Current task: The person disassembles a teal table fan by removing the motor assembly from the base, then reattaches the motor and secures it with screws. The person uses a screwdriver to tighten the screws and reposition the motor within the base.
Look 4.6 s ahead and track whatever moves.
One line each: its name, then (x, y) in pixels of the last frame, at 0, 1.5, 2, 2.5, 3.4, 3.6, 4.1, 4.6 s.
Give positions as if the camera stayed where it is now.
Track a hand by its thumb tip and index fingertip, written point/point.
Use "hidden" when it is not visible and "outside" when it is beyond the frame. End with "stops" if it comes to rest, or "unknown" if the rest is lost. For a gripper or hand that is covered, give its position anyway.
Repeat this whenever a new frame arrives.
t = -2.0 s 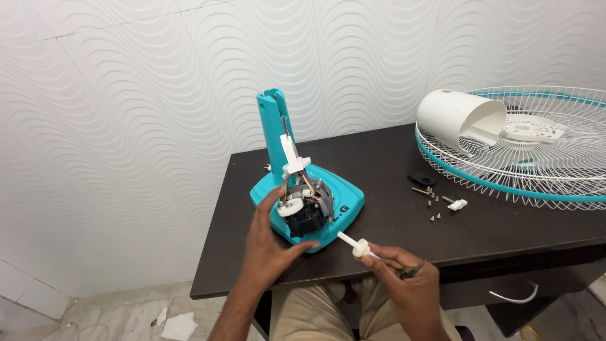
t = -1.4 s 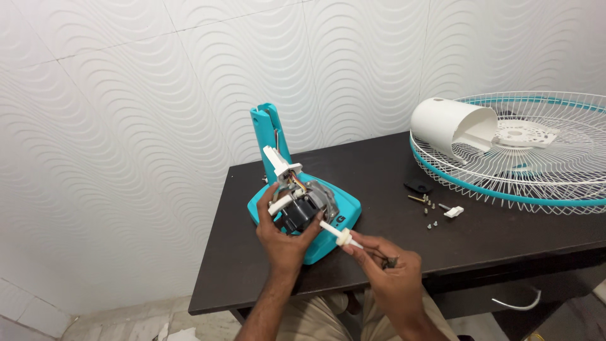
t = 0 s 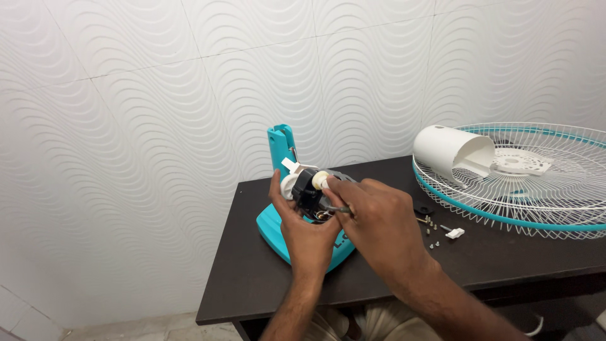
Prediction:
grey metal fan motor with black gearbox: (318, 193) (317, 186) (315, 183) (327, 176) (319, 179) (318, 178) (319, 184) (315, 183)
white plastic gear shaft: (322, 181) (311, 165) (309, 158) (305, 152) (291, 156) (290, 157) (291, 163) (289, 162)
green screwdriver: (345, 210) (344, 171) (324, 163) (382, 139) (482, 244) (477, 243) (412, 204) (401, 189)
black plastic gearbox cover: (422, 210) (422, 210) (422, 210) (422, 210) (422, 210) (422, 210) (413, 193) (404, 177)
left hand: (342, 199)/(278, 174) (340, 187)/(267, 161) (340, 184)/(269, 158) (339, 175)/(274, 157) (330, 181)/(265, 161) (329, 181)/(265, 162) (329, 187)/(265, 166) (323, 184)/(265, 164)
right hand: (328, 197)/(330, 181) (320, 174)/(323, 160) (313, 168)/(329, 155) (336, 158)/(344, 124) (465, 251)/(468, 232) (455, 246)/(460, 227) (418, 212)/(424, 209) (408, 179)/(414, 169)

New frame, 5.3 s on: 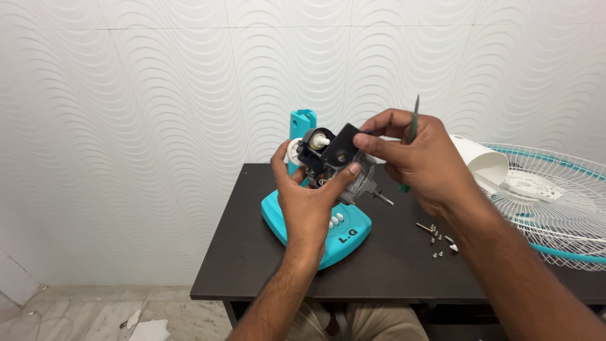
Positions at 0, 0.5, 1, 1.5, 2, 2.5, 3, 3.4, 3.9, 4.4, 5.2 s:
grey metal fan motor with black gearbox: (343, 170) (342, 167) (341, 173) (340, 170) (336, 167) (343, 172) (337, 174) (330, 169) (332, 168) (336, 169) (338, 168)
green screwdriver: (412, 135) (413, 113) (320, 134) (328, 130) (381, 132) (350, 141) (348, 136) (422, 118) (494, 253) (459, 256) (477, 188)
black plastic gearbox cover: (343, 148) (355, 134) (321, 155) (312, 147) (311, 146) (316, 152) (311, 148) (307, 148) (308, 147) stops
small silver screw: (440, 254) (440, 254) (440, 254) (440, 254) (440, 254) (440, 254) (440, 254) (440, 254) (440, 254) (433, 232) (417, 179)
left hand: (354, 168)/(292, 140) (356, 167)/(293, 140) (353, 167)/(293, 140) (347, 162)/(293, 133) (346, 162)/(282, 128) (353, 171)/(304, 128) (313, 159)/(302, 133) (301, 157)/(293, 138) (306, 153)/(300, 138) stops
right hand: (360, 138)/(363, 134) (355, 122)/(345, 108) (313, 149)/(311, 143) (305, 152)/(296, 128) (334, 152)/(321, 121) (328, 157)/(313, 140) (321, 157)/(305, 137) (369, 132)/(362, 107) (464, 252)/(465, 244) (455, 262)/(454, 250) (421, 186)/(424, 178)

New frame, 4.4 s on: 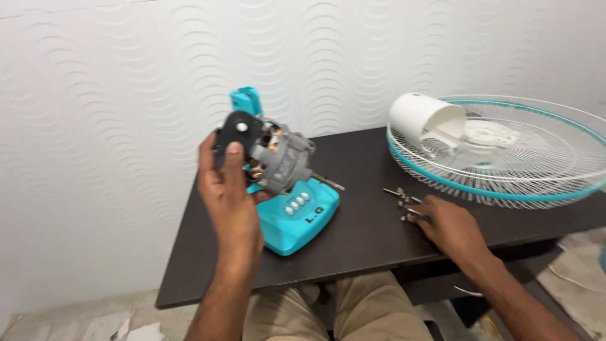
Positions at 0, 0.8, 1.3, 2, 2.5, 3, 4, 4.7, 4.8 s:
white plastic gear shaft: (242, 127) (243, 125) (244, 127) (251, 124) (257, 124) stops
green screwdriver: (419, 215) (414, 148) (296, 92) (287, 104) (296, 94) (323, 84) (296, 123) (309, 112) (310, 113)
black plastic gearbox cover: (238, 134) (238, 133) (238, 135) (245, 133) (251, 132) stops
small silver screw: (388, 195) (356, 150) (260, 130) hidden hidden (271, 122) stops
left hand: (234, 146)/(228, 129) (234, 142)/(229, 124) (233, 144)/(229, 125) (240, 144)/(231, 124) (245, 142)/(231, 122) stops
right hand: (416, 221)/(414, 210) (360, 156)/(363, 147) (258, 130)/(255, 122) (267, 123)/(268, 116) (270, 122)/(279, 116) (281, 119)/(287, 101) (324, 141)/(301, 119) (337, 122)/(297, 109) (344, 120)/(297, 110)

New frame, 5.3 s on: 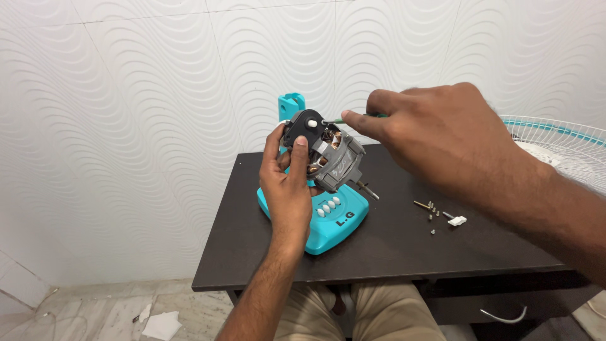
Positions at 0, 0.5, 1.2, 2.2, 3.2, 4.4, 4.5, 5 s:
grey metal fan motor with black gearbox: (327, 153) (329, 154) (334, 156) (336, 155) (334, 157) (335, 158) (339, 164) (349, 175)
white plastic gear shaft: (312, 123) (316, 123) (326, 127) (331, 125) (332, 129) (337, 133) (346, 141) (368, 161)
green screwdriver: (362, 118) (339, 123) (353, 130) (370, 132) (358, 135) (390, 146) (384, 174) (368, 208)
black plastic gearbox cover: (306, 130) (310, 130) (319, 132) (323, 130) (324, 134) (328, 136) (337, 142) (357, 161)
small silver screw: (324, 123) (327, 122) (337, 127) (340, 126) hidden hidden hidden hidden
left hand: (300, 138)/(288, 120) (306, 137)/(291, 118) (315, 140)/(299, 120) (319, 140)/(300, 121) (319, 142)/(299, 120) (323, 147)/(306, 127) (332, 152)/(315, 129) (356, 166)/(341, 139)
right hand: (389, 128)/(350, 115) (388, 142)/(358, 114) (384, 146)/(370, 125) (363, 129)/(358, 138) (361, 142)/(368, 138) (372, 145)/(373, 160) (368, 169)/(362, 168) (375, 184)/(352, 181)

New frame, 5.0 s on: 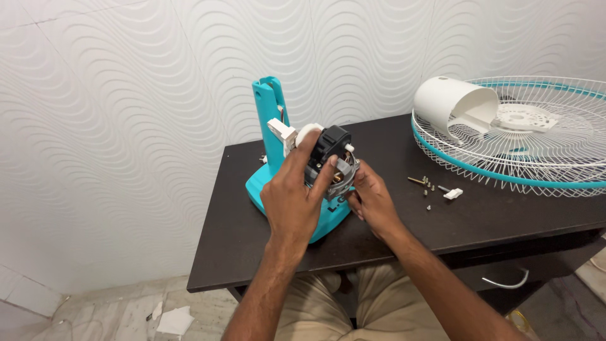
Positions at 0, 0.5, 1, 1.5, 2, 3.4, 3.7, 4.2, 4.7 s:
grey metal fan motor with black gearbox: (331, 165) (343, 161) (346, 162) (349, 159) (350, 161) (343, 162) stops
white plastic gear shaft: (349, 148) (361, 141) (365, 138) (367, 135) (367, 138) hidden hidden (361, 142) (361, 142)
green screwdriver: (357, 196) (365, 194) (371, 194) (414, 186) (443, 210) (377, 132) (359, 126) (379, 136) (407, 189)
black plastic gearbox cover: (338, 150) (350, 142) (354, 137) (356, 135) (356, 138) (343, 142) (340, 144) (348, 145) (349, 141)
small silver screw: (429, 207) (429, 207) (429, 207) hidden hidden (344, 148) stops
left hand: (334, 156)/(315, 128) (349, 151)/(331, 117) (357, 150)/(357, 114) (355, 152)/(359, 115) (353, 154)/(358, 118) (350, 159)/(352, 117) (349, 163)/(345, 129) (352, 164)/(353, 122) (349, 156)/(351, 120)
right hand: (361, 170)/(338, 169) (373, 166)/(348, 167) (377, 162)/(351, 166) (391, 181)/(393, 169) (430, 217)/(436, 212) (347, 147)/(358, 122) (350, 143)/(345, 122) (348, 161)/(343, 129) (410, 165)/(405, 171)

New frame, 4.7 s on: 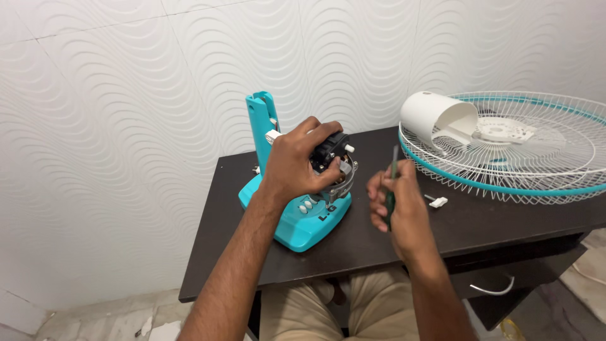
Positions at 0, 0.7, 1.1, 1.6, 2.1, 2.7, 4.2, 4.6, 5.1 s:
green screwdriver: (391, 192) (395, 206) (386, 187) (382, 176) (371, 169) (376, 171) (376, 174) (351, 158) (356, 165)
right hand: (394, 170)/(389, 176) (369, 197)/(364, 167) (374, 188)/(375, 160) (371, 177)/(360, 155) (371, 185)/(352, 159) (356, 174)/(361, 160) (360, 163)/(362, 166) (360, 170)/(358, 158) (354, 173)/(358, 171)

